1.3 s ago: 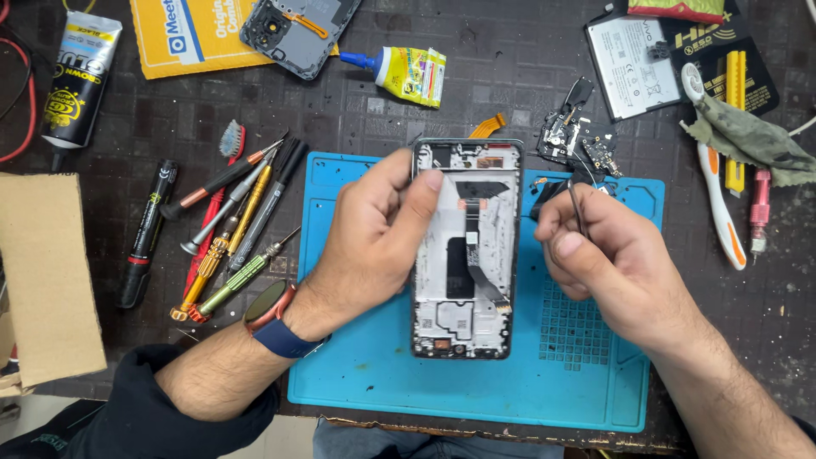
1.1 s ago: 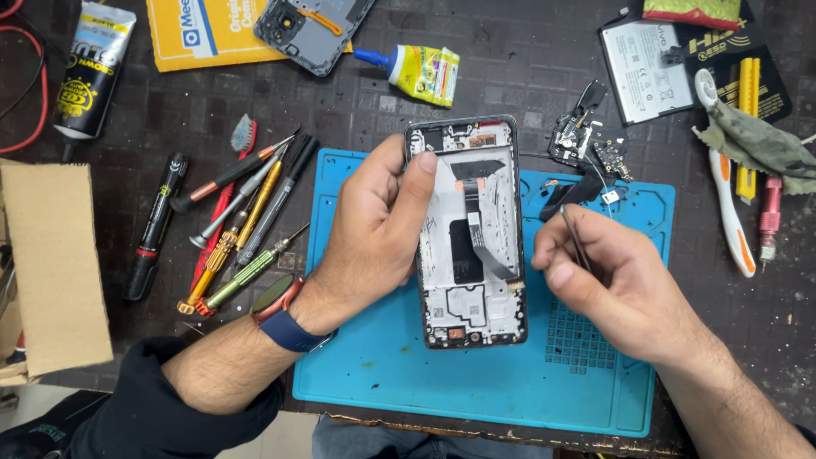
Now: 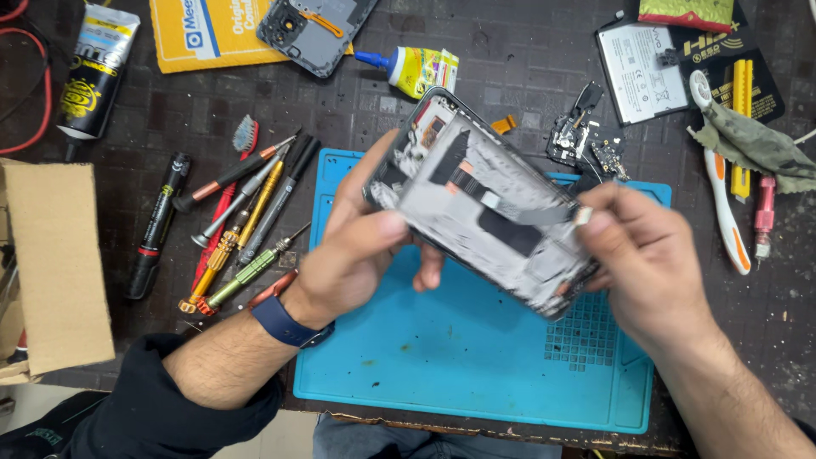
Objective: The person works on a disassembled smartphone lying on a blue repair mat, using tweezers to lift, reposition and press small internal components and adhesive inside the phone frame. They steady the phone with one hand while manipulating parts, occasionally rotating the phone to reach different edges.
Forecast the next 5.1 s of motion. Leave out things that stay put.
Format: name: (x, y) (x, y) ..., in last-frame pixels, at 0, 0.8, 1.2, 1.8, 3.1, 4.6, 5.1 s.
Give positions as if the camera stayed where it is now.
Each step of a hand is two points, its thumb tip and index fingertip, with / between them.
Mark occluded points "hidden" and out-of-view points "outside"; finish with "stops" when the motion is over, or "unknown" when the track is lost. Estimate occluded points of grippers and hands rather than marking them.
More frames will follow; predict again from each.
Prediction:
disassembled smartphone frame: (482, 204) (479, 319) (442, 279) (445, 300) stops
long metal tweezers: (597, 242) (578, 235) (603, 198) (638, 180) (597, 187) stops
left hand: (379, 203)/(438, 142) (482, 292)/(510, 264) (445, 254)/(491, 219) (485, 243)/(507, 256) (488, 251)/(494, 234) stops
right hand: (595, 220)/(576, 223) (581, 247)/(540, 239) (577, 220)/(564, 197) (601, 196)/(581, 200) (545, 223)/(546, 217) (545, 222)/(548, 217) (543, 230)/(544, 224)

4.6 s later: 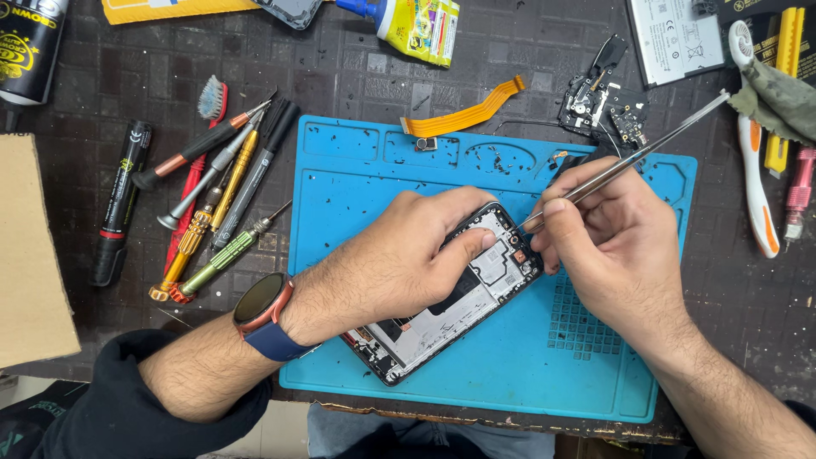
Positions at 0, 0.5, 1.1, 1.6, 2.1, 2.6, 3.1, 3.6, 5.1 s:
long metal tweezers: (622, 164) (621, 163) (630, 163) (647, 174) (647, 179) (649, 170) (646, 164) (651, 191) (630, 214)
left hand: (489, 237)/(499, 218) (491, 237)/(495, 220) (488, 230)/(492, 215) (486, 230)/(490, 216) (486, 232)/(489, 217) (489, 231)/(490, 217) (486, 231)/(493, 206) (499, 244)/(507, 222) (494, 254)/(489, 242)
right hand: (553, 204)/(556, 197) (551, 212)/(552, 205) (552, 206)/(557, 188) (547, 210)/(555, 197) (544, 210)/(555, 204) (552, 207)/(557, 203) (562, 206)/(563, 201) (550, 227)/(562, 214) (535, 243)/(544, 221)

